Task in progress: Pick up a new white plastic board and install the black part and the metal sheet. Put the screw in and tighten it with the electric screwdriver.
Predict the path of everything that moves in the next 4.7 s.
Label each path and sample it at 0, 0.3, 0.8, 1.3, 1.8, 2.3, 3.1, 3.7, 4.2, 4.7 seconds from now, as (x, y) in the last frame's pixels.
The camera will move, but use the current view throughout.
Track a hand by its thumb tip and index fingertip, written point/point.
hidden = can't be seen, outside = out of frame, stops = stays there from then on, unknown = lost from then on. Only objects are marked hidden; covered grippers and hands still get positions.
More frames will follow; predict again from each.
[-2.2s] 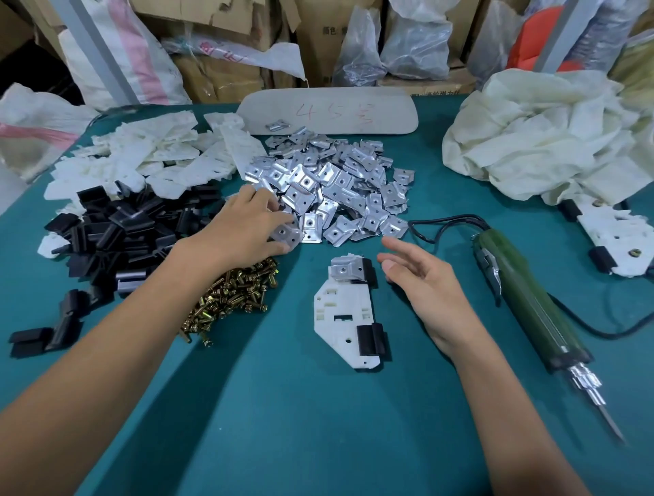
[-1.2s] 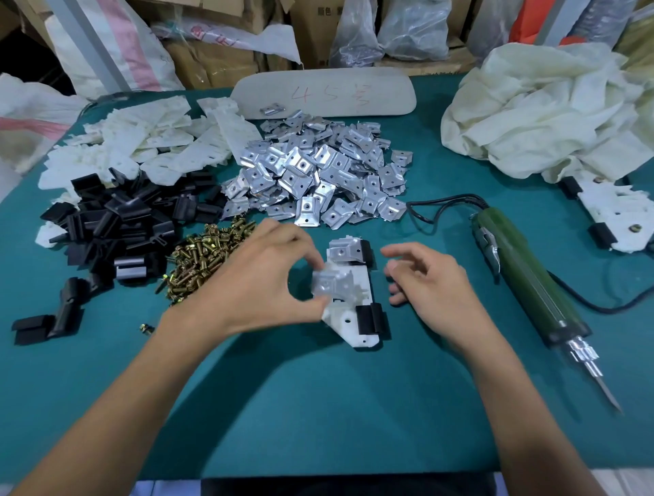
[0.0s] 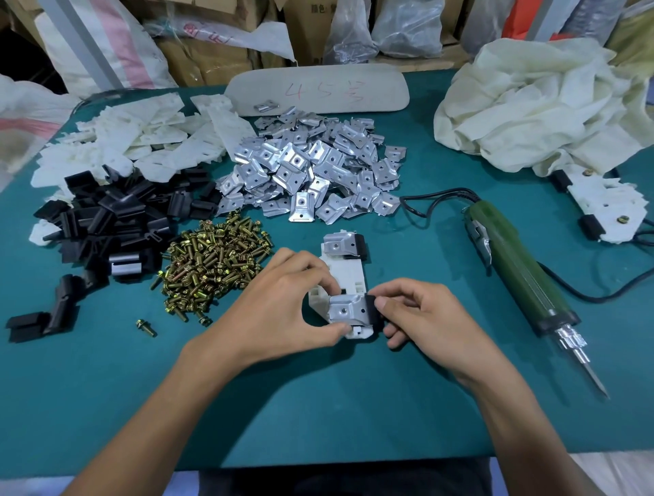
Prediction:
white plastic board with black clips: (345, 286) (344, 286) (337, 240) (338, 226) (331, 231) (328, 231) (337, 233) (348, 280) (337, 295) (337, 295)
silver metal sheet: (346, 309) (346, 310) (342, 272) (345, 259) (341, 261) (342, 259) (356, 257) hidden hidden hidden
left hand: (349, 330)/(338, 298) (350, 333)/(339, 297) (348, 294)/(331, 256) (348, 274)/(328, 233) (339, 273)/(322, 248) (335, 268)/(319, 261) (328, 270)/(305, 220) (344, 259)/(342, 262) (290, 237)/(295, 238) (284, 249)/(277, 236)
right hand: (376, 300)/(368, 300) (375, 303)/(372, 298) (359, 277)/(374, 250) (362, 262)/(371, 242) (360, 262)/(368, 243) (358, 259)/(361, 244) (371, 253)/(373, 234) (399, 232)/(381, 230) (395, 236)/(383, 231) (391, 241)/(378, 235)

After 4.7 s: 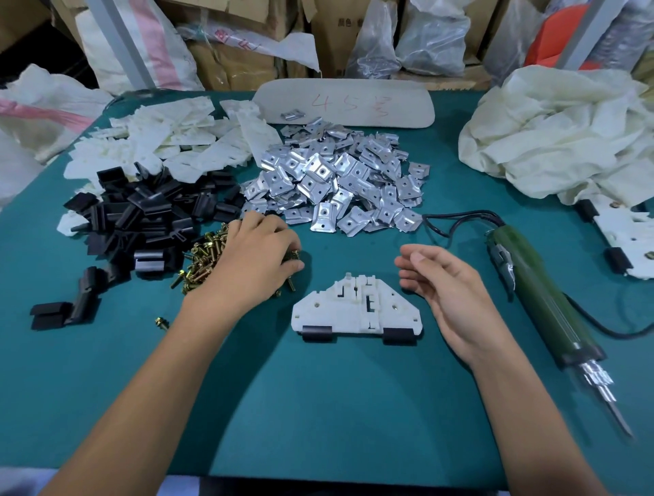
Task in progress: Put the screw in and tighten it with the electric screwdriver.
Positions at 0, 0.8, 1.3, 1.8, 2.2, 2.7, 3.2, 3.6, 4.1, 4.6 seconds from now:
brass screw: hidden (379, 264) (396, 288) (395, 306) (391, 304) (391, 303) (389, 305) (390, 303) (399, 308) (399, 308)
brass screw: hidden hidden (321, 288) (317, 303) (318, 299) (316, 298) (316, 302) (315, 300) (316, 302) hidden
left hand: (305, 258)/(299, 245) (379, 273)/(384, 259) (323, 274)/(321, 249) (316, 296)/(310, 279) (320, 304)/(328, 288) (324, 304)/(325, 276) (321, 306)/(325, 276) (324, 306)/(321, 275) (300, 273)/(308, 276) (373, 345)/(353, 273)
right hand: (414, 259)/(401, 252) (383, 269)/(381, 254) (398, 274)/(389, 269) (404, 294)/(392, 285) (393, 311)/(387, 299) (391, 311)/(391, 303) (390, 313)/(392, 298) (387, 310)/(396, 303) (410, 299)/(410, 296) (524, 305)/(549, 283)

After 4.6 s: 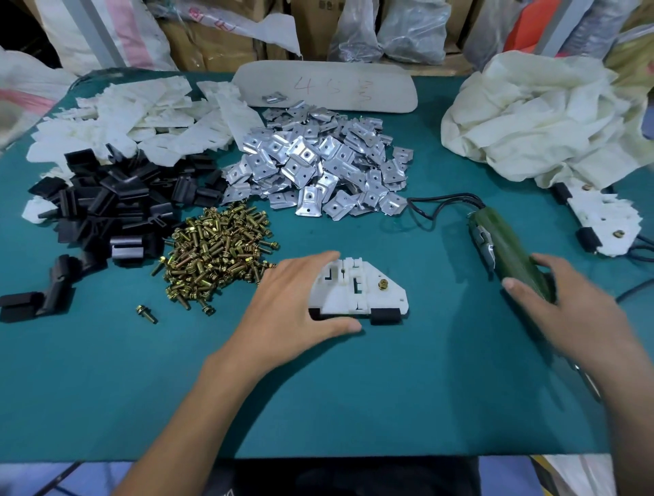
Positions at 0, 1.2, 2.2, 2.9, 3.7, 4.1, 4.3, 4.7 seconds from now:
white plastic board with black clips: (349, 290) (361, 287) stops
green electric screwdriver: (523, 274) (525, 145) (470, 127) (474, 130) (471, 132) stops
left hand: (361, 325)/(340, 255) (378, 316)/(350, 247) stops
right hand: (504, 282)/(527, 261) (461, 137)/(465, 158) (394, 164)/(397, 178) (397, 156)/(412, 165) (388, 170)/(400, 197) (391, 161)/(403, 188) (391, 157)/(401, 185) (385, 151)/(406, 176)

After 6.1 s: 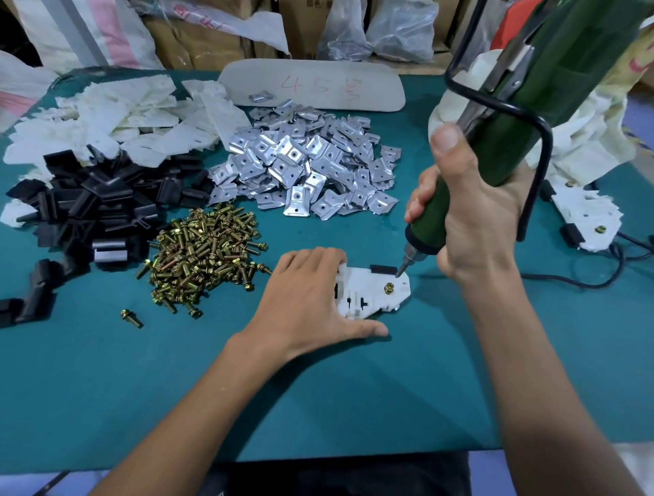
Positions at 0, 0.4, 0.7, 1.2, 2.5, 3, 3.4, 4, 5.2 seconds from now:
white plastic board with black clips: (358, 290) (347, 291) (343, 293) (337, 295) (334, 294) (337, 294) (333, 295) (329, 295) (318, 272)
brass screw: (389, 289) (389, 289) (389, 289) (389, 289) (389, 289) (389, 289) (389, 289) (389, 289) (389, 246)
green electric screwdriver: (513, 121) (484, 131) (480, 133) (476, 133) (472, 135) (467, 132) (460, 134) (463, 133) (471, 273)
left hand: (390, 329)/(343, 268) (391, 326)/(341, 266) (389, 321)/(340, 266) (386, 318)/(339, 267) (377, 307)/(348, 265) (379, 306)/(348, 262) (378, 307)/(348, 262) (379, 310)/(347, 261) (319, 241)/(343, 253)
right hand: (431, 125)/(440, 147) (402, 135)/(413, 167) (398, 148)/(411, 165) (400, 152)/(411, 166) (402, 141)/(408, 155) (399, 154)/(407, 165) (395, 160)/(402, 179) (392, 141)/(404, 156) (345, 306)/(359, 253)

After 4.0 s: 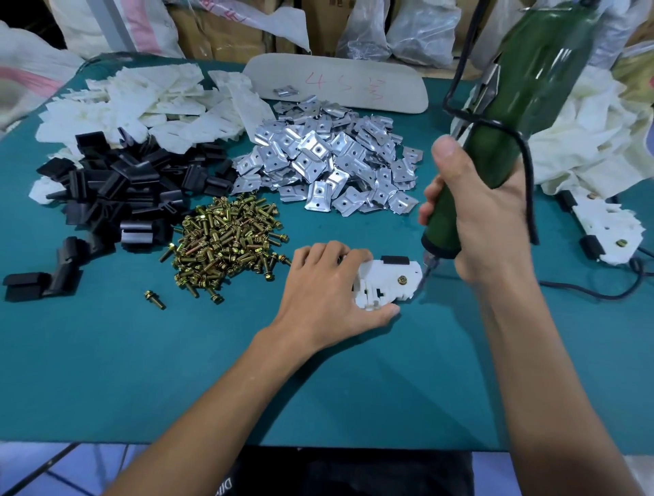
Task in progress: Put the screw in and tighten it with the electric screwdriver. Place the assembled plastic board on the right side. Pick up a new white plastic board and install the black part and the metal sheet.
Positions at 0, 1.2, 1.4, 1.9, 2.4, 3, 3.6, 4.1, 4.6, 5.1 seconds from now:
white plastic board with black clips: (374, 282) (393, 265) (451, 254) (589, 226) (596, 214) (619, 219) stops
brass screw: hidden hidden (442, 294) hidden hidden hidden hidden hidden hidden (627, 239)
brass screw: (402, 280) (417, 243) (469, 211) (583, 199) (581, 196) hidden hidden hidden (584, 192) (584, 192)
green electric screwdriver: (505, 135) (493, 278) stops
plain white plastic board: hidden hidden hidden hidden hidden hidden hidden (214, 76) (360, 189) (384, 257)
left hand: (399, 306)/(367, 257) (349, 234)/(368, 248) (351, 237)/(366, 247) (363, 260)/(363, 264) (360, 266)/(364, 271) (305, 184)/(308, 181) (205, 120)/(193, 111) (146, 3)/(156, 51) (294, 198)/(305, 206) (360, 283)/(361, 274)
right hand: (433, 139)/(442, 155) (374, 299)/(388, 248) (452, 258)/(482, 222) (589, 221)/(610, 199) (566, 229)/(609, 207) (367, 243)/(361, 245) (375, 237)/(366, 244) (375, 236)/(365, 242) (419, 215)/(369, 237) (400, 219)/(375, 233)

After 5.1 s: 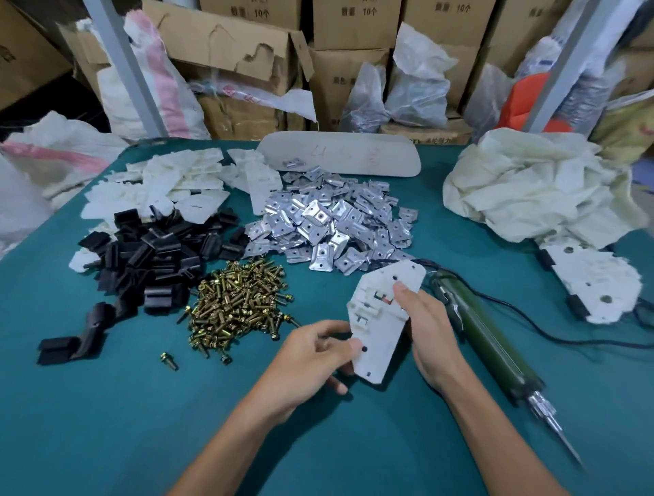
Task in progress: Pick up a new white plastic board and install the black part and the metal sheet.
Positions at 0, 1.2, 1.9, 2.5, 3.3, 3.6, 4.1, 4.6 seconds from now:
plain white plastic board: (381, 317) (367, 374) (352, 341) stops
left hand: (360, 342)/(361, 334) (402, 370)/(377, 333) (343, 316)/(326, 297) (331, 297)/(328, 295) (183, 286)/(203, 270) (186, 286)/(197, 272) (184, 287)/(192, 270) (325, 305)/(333, 282)
right hand: (393, 282)/(373, 293) (376, 305)/(366, 302) (362, 313)/(358, 303) (352, 329)/(352, 316) (354, 324)/(354, 319) (357, 322)/(355, 319) (356, 323)/(355, 320) (358, 307)/(358, 280)

